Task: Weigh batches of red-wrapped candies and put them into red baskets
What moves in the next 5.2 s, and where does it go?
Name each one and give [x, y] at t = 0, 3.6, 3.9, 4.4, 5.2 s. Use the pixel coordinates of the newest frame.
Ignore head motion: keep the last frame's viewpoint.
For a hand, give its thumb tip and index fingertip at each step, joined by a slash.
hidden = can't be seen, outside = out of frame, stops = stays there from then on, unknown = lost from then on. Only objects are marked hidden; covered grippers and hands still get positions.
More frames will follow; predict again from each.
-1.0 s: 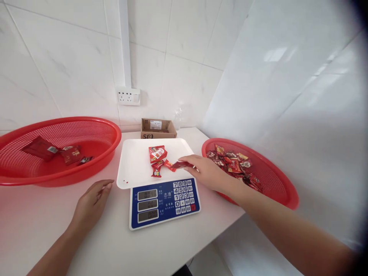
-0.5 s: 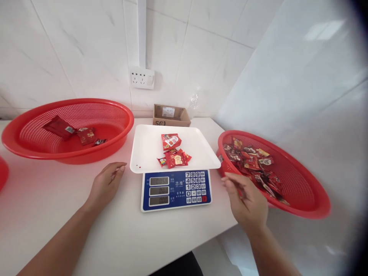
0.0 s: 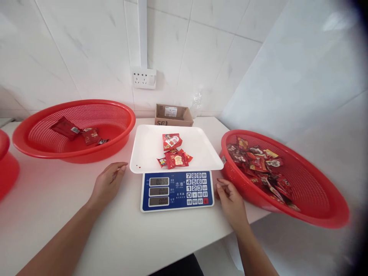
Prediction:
large red and white candy packet: [172, 142] [172, 142] [174, 142] [151, 139] [108, 134]
red candy packet with cream label: [177, 159] [177, 159] [177, 159] [177, 159] [183, 146]
right hand: [217, 184]/[217, 180] [213, 190]/[210, 184] stops

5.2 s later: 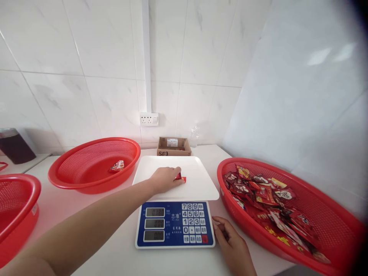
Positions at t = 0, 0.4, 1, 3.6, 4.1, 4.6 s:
red candy packet with cream label: [178, 176] [141, 141] [104, 175] hidden hidden hidden
large red and white candy packet: hidden hidden hidden hidden [241, 180] [228, 158]
left hand: [185, 179]/[177, 177] [153, 145]/[147, 146] [172, 181]/[167, 172] unknown
right hand: [213, 225]/[211, 219] [214, 225]/[211, 219] [214, 225]/[210, 219] [235, 193]/[234, 178] [250, 187]/[241, 179] [236, 168]/[226, 157]

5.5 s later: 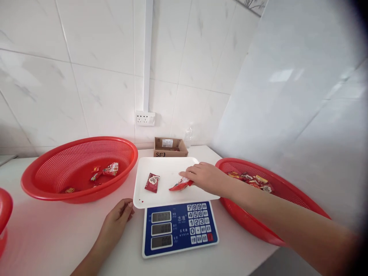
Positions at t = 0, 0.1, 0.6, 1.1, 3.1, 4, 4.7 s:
large red and white candy packet: [181, 185] [181, 183] [177, 196] [170, 185] stops
small red wrapped candies: hidden hidden hidden hidden [228, 162] [185, 186] [185, 186]
right hand: [191, 178]/[181, 176] [194, 176]/[186, 179] [186, 201]/[177, 187] [169, 168]/[165, 155] [223, 167]/[223, 165] [198, 179]/[196, 168] [234, 219]/[234, 207]

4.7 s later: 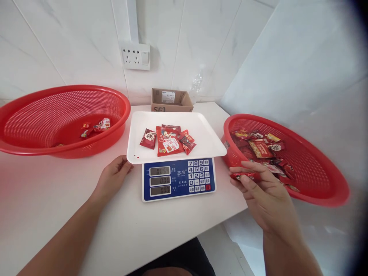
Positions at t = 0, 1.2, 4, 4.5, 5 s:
slim red wrapped candy: [244, 173] [297, 162] hidden hidden hidden
right hand: [242, 175]/[243, 163] [287, 161]/[289, 148] [211, 167]/[206, 166] stops

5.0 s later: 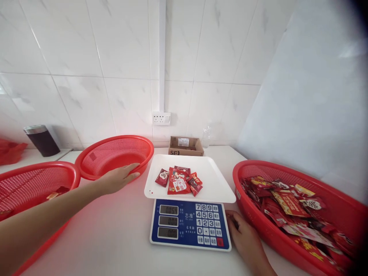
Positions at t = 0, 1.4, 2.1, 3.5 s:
large red and white candy packet: [179, 182] [182, 180] [170, 174] [121, 163]
right hand: [226, 216]/[221, 215] [197, 185]/[194, 173] [198, 182]/[188, 174] [180, 171]/[177, 168]

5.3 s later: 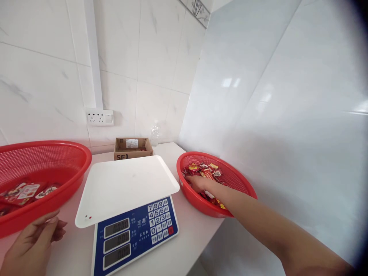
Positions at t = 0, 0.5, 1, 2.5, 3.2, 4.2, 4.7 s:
handful of red candy packets: hidden [196, 171] [170, 159] [129, 185] stops
tiny red wrapped candy: hidden hidden hidden [152, 181] [152, 181] [154, 182] [160, 178]
right hand: [191, 192]/[184, 185] [200, 174]/[200, 174] [173, 158]/[173, 157] [144, 173]/[137, 169] [150, 168]/[144, 165] [159, 185]/[152, 180] [164, 180]/[161, 181]

